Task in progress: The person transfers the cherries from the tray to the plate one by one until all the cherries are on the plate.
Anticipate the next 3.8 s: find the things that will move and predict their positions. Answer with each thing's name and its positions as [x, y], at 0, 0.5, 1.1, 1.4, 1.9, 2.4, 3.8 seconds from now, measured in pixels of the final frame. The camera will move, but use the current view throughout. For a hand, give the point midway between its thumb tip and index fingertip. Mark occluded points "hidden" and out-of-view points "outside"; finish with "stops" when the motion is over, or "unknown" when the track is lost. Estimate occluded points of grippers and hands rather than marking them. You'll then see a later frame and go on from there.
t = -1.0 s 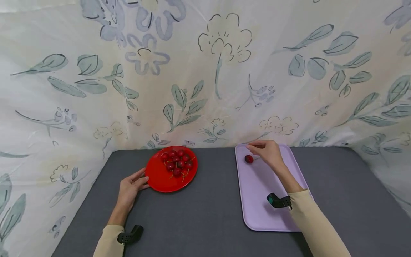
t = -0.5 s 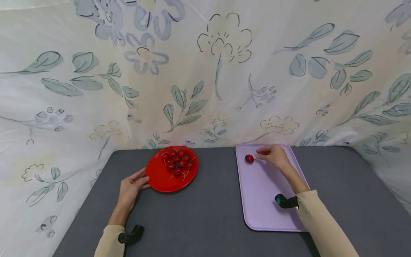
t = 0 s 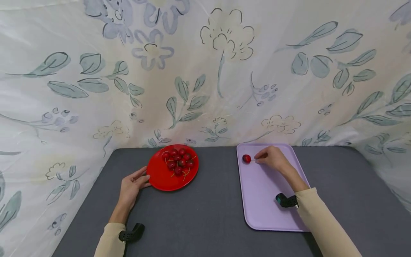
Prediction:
red cherry with stem: [247, 158] [247, 153] [229, 151] [216, 152] [192, 161] [184, 170] [185, 171]
right hand: [258, 161] [260, 160] [244, 152] [233, 154] [208, 161] [198, 169] [200, 169]

